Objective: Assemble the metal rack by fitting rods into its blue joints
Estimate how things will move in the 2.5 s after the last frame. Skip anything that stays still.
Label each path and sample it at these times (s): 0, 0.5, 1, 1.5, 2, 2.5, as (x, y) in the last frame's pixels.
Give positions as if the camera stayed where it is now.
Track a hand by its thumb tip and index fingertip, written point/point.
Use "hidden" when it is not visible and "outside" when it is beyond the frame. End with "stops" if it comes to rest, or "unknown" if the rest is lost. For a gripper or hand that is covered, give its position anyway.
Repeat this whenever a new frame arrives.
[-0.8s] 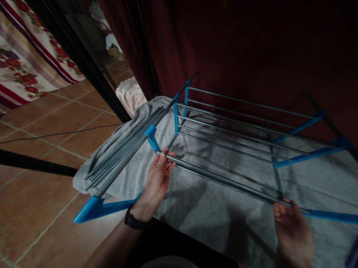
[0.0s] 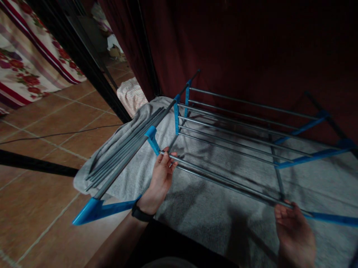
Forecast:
left hand: (169, 152)/(168, 150) (170, 154)/(171, 155) (169, 155)/(170, 157) (169, 156)/(170, 157) (170, 157)/(169, 160) (164, 162)/(159, 155)
right hand: (292, 207)/(293, 206) (291, 207)/(291, 205) (290, 206)/(293, 206) (289, 205)/(289, 205) (290, 207)/(291, 207) (245, 194)/(246, 195)

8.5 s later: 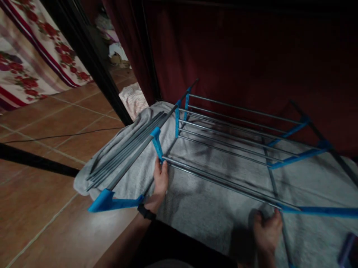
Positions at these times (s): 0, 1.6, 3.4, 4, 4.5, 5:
gray metal rod: hidden hidden (200, 232) (202, 222) (192, 208) (203, 202)
left hand: (165, 161)/(161, 156) (111, 174)/(114, 168) (159, 221)/(170, 213) (165, 200)/(170, 198) (161, 195)/(164, 191) (181, 197)/(183, 195)
right hand: (257, 213)/(275, 207) (247, 213)/(251, 203) (255, 231)/(251, 222) (253, 231)/(252, 224) (269, 239)/(270, 234) (270, 222)/(268, 221)

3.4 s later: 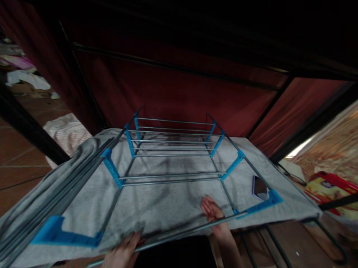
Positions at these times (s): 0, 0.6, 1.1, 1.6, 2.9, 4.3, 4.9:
gray metal rod: (176, 234) (176, 225) (163, 215) (171, 204) (179, 196) (175, 197) (169, 197)
left hand: (129, 252)/(141, 237) (132, 226)/(139, 221) (127, 224)/(131, 220) (149, 212)/(151, 210) (129, 197)/(128, 199) (144, 196)/(141, 197) (147, 196)/(141, 203)
right hand: (209, 202)/(207, 198) (210, 204)/(209, 200) (219, 203)/(220, 199) (217, 191)/(218, 192) (210, 195)/(211, 194) (212, 196)/(213, 197) (209, 193)/(210, 194)

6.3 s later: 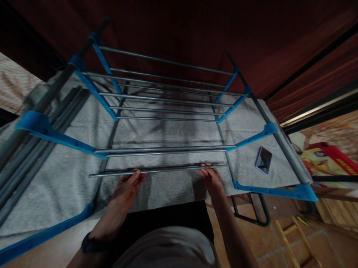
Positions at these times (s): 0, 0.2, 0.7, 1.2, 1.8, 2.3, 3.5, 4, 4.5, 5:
gray metal rod: (162, 170) (162, 170) (163, 169) (172, 170) (166, 172) (164, 174) (160, 173) (160, 160) (181, 163) (186, 169)
left hand: (142, 173)/(135, 174) (142, 173)/(137, 172) (140, 172)/(135, 172) (145, 173)/(142, 173) (158, 176)/(154, 174) (163, 176)/(161, 176) (166, 176)/(168, 173) (173, 170)/(177, 158) (176, 179)/(185, 160) (173, 174)/(179, 170)
right hand: (206, 167)/(209, 166) (205, 167)/(208, 165) (219, 163)/(218, 163) (209, 168)/(210, 167) (190, 172)/(192, 170) (178, 174)/(180, 172) (188, 175)/(188, 173) (186, 176)/(186, 171) (185, 187)/(184, 185) (195, 174)/(196, 170)

